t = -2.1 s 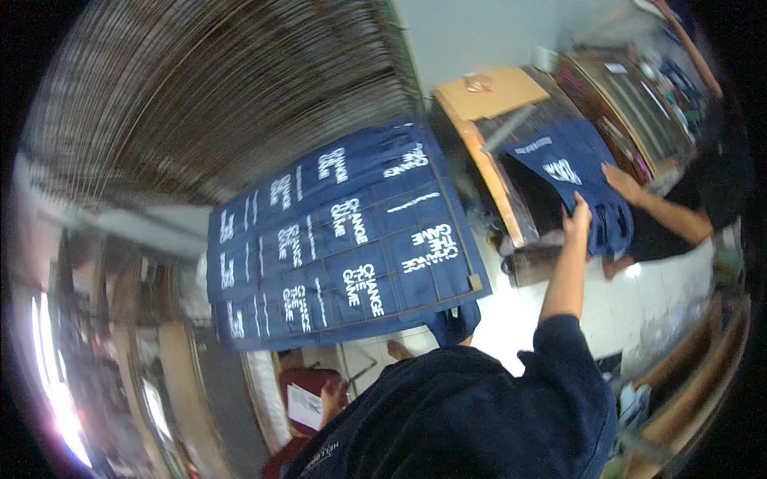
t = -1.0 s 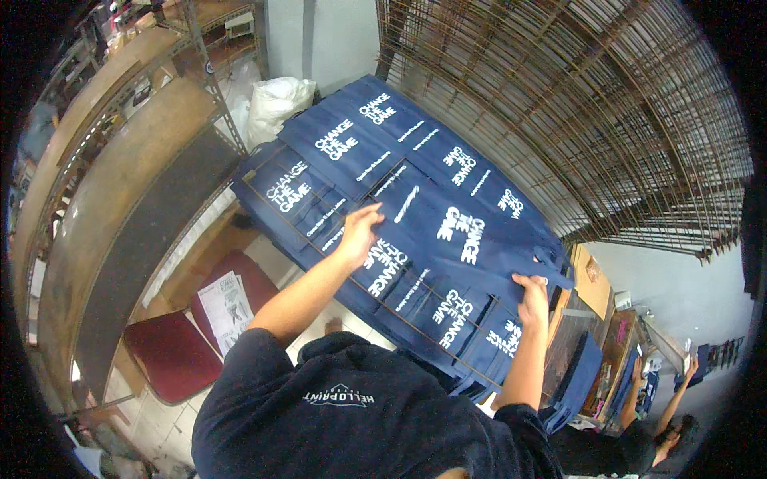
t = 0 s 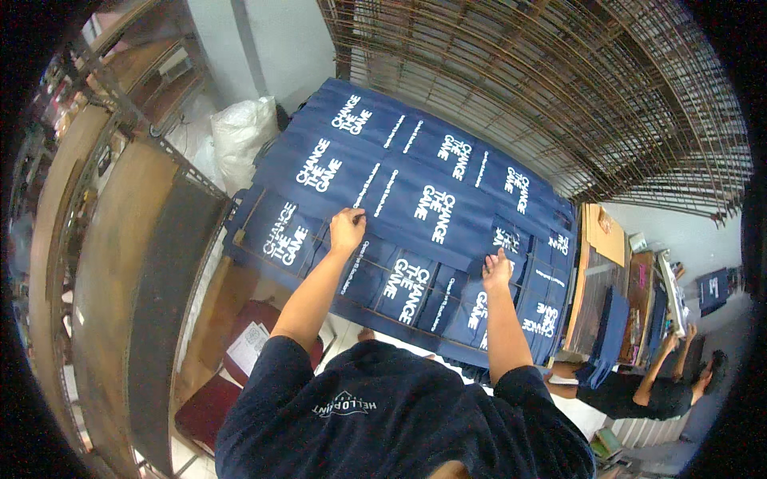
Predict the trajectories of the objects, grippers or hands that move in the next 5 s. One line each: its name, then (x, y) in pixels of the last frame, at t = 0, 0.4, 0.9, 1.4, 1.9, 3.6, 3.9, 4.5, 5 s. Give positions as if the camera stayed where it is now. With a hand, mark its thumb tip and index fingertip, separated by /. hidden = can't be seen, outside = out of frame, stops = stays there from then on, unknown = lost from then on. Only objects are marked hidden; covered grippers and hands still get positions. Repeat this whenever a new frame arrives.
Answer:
navy printed tote bag: hidden hidden hidden hidden hidden (623, 317) (616, 320) (579, 331) (509, 244)
left hand: (363, 217)/(362, 212) (362, 217)/(359, 209) (347, 248)/(341, 237) (334, 283)/(330, 268) (416, 365)/(415, 357) (405, 388)/(393, 379) (478, 376)/(468, 365) (510, 320)/(526, 318) (455, 234)/(451, 221)
right hand: (501, 248)/(499, 253) (499, 253)/(501, 260) (522, 279)/(528, 283) (560, 340)/(564, 344) (561, 362)/(561, 363) (621, 348)/(610, 330) (607, 328)/(606, 329) (635, 327)/(638, 302) (551, 277)/(553, 274)

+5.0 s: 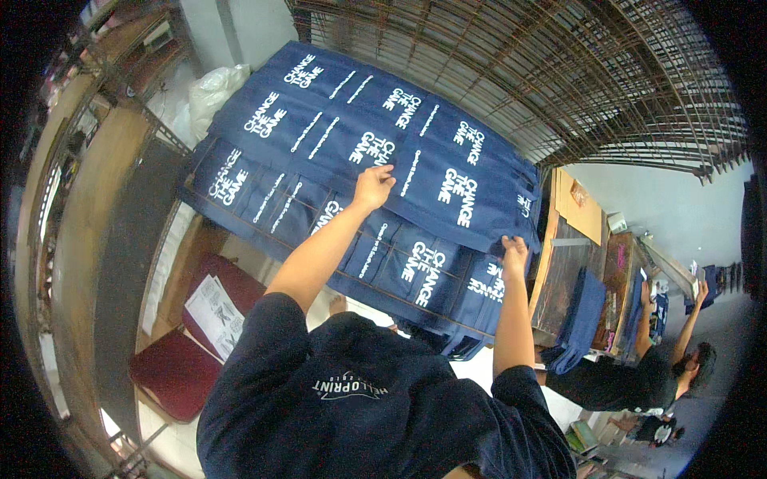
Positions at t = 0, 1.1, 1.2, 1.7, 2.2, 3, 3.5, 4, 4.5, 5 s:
navy printed tote bag: hidden hidden hidden hidden hidden hidden hidden (633, 309) (586, 296) (554, 290)
left hand: (394, 181)/(392, 169) (383, 185)/(379, 174) (372, 196)/(369, 184) (356, 300)/(348, 294) (334, 347)/(330, 355) (356, 336)/(355, 333) (326, 348)/(324, 347) (324, 343)/(321, 342) (362, 351)/(350, 341) (531, 319)/(535, 257)
right hand: (506, 238)/(510, 236) (501, 250)/(507, 255) (511, 263)/(514, 268) (490, 383)/(492, 385) (496, 349)/(499, 347) (484, 355)/(488, 353) (521, 347)/(521, 346) (587, 344)/(572, 331) (591, 301)/(590, 301) (622, 310)/(622, 291)

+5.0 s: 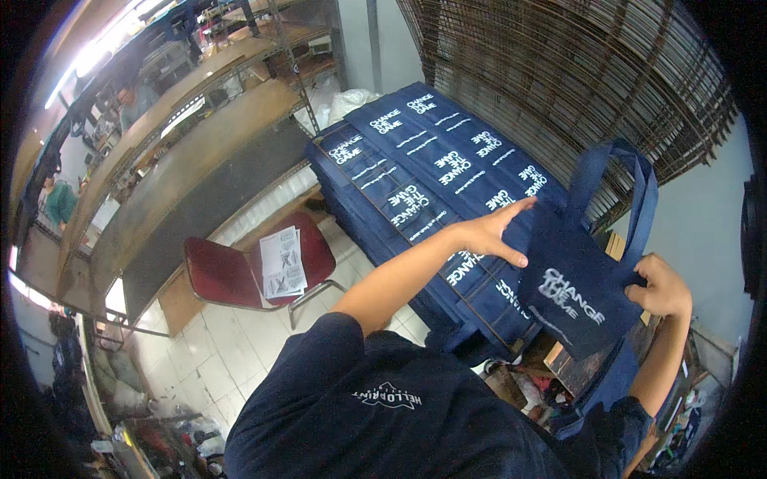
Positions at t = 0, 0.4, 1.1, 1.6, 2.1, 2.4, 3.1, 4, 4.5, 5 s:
navy printed tote bag: (572, 291) (519, 240) (348, 113) (348, 144) (353, 148) stops
left hand: (527, 258)/(537, 208) (510, 151)/(518, 162) (315, 107)/(320, 109) (312, 155)/(309, 150) (314, 158)/(311, 154) (313, 158)/(311, 156) (368, 261)/(373, 261) (366, 342)/(360, 338) (386, 378)/(378, 370) (380, 377)/(372, 370)
right hand: (634, 296)/(634, 278) (611, 206)/(618, 178) (374, 172)/(377, 173) (364, 190)/(372, 191) (367, 192)/(375, 193) (371, 192)/(378, 192) (490, 405)/(496, 417) (479, 453)/(485, 455) (501, 429)/(508, 424) (495, 438)/(503, 433)

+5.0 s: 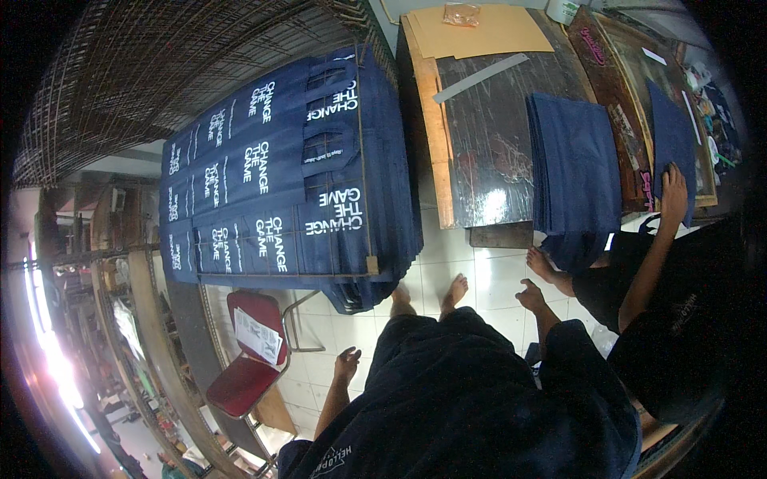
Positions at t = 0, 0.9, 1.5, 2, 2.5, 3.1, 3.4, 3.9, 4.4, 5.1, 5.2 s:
left hand: (358, 350)/(354, 348) (359, 332)/(357, 329) (370, 310)/(368, 304) (366, 310)/(362, 307) (367, 310)/(364, 302) (359, 303)/(356, 301) (359, 304)/(357, 306) (372, 318)/(366, 311) (371, 338)/(366, 336) (323, 308)/(320, 302) (326, 305)/(322, 298)
right hand: (516, 295)/(521, 281) (520, 288)/(526, 274) (537, 304)/(545, 292) (529, 292)/(537, 278) (528, 288)/(535, 275) (523, 291)/(531, 279) (523, 300)/(529, 286) (529, 300)/(537, 290) (518, 270)/(521, 254) (498, 261)/(507, 248) (527, 253)/(534, 243)

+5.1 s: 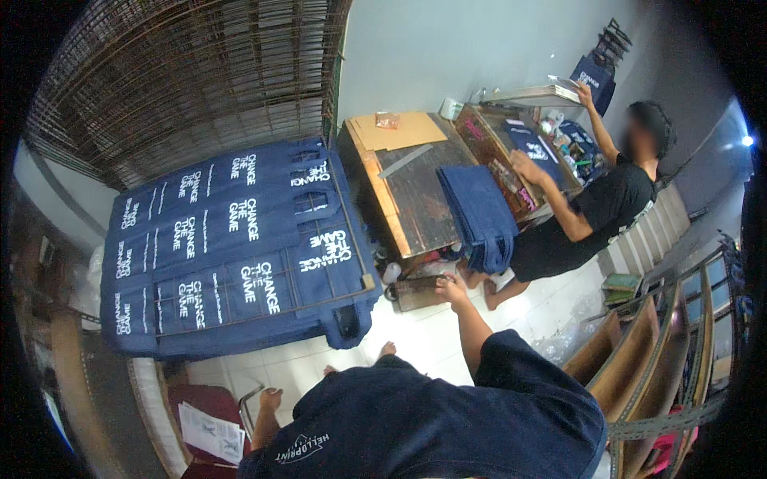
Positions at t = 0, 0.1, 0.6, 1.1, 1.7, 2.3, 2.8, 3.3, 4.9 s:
navy printed tote bag: (533, 150) (533, 150) (448, 203) (444, 170) (206, 282) (193, 304) (190, 303) stops
left hand: (283, 393)/(277, 389) (285, 389)/(278, 385) (300, 377)/(294, 374) (296, 280)/(331, 286) (143, 326)/(154, 312) (164, 341)/(156, 333) (166, 342)/(158, 335) (167, 342)/(159, 334) (252, 368)/(248, 365)
right hand: (445, 281)/(447, 273) (465, 263)/(465, 261) (474, 232)/(460, 233) (440, 171)/(441, 170) (226, 295)/(236, 244) (244, 323)/(254, 303) (260, 297)/(268, 304) (258, 294)/(266, 300) (421, 323)/(429, 319)

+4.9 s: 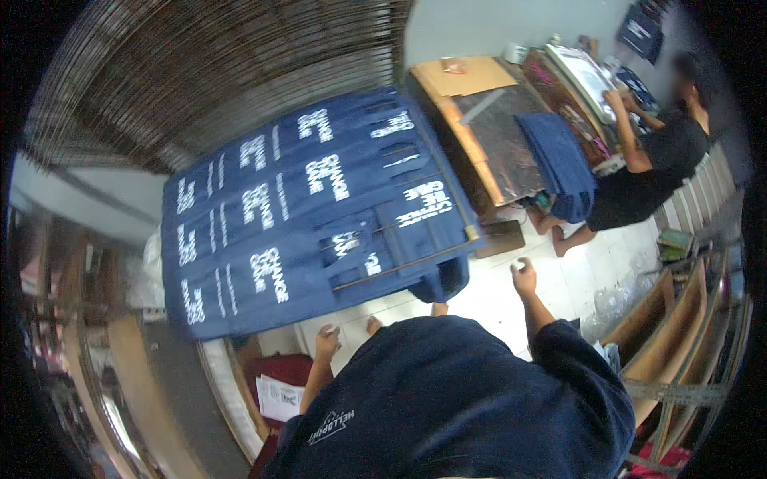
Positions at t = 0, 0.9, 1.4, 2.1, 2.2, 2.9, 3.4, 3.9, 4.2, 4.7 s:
navy printed tote bag: hidden (609, 98) (555, 147) (456, 150) (420, 193) (337, 264) (326, 257) (322, 256) (325, 253) (323, 264)
left hand: (339, 328)/(332, 326) (362, 336)/(353, 332) (365, 354)/(355, 351) (345, 269)/(407, 252) (308, 282)/(361, 261) (315, 293)/(316, 282) (304, 299)/(296, 289) (302, 301)/(295, 293) (304, 301)/(297, 293) (297, 312)/(279, 302)
right hand: (510, 269)/(517, 265) (555, 192)/(544, 196) (564, 176)/(545, 171) (525, 137)/(525, 130) (495, 162)/(492, 148) (422, 277)/(412, 217) (421, 255)/(429, 243) (418, 254)/(429, 242) (428, 240)/(453, 231) (475, 210)/(474, 217)

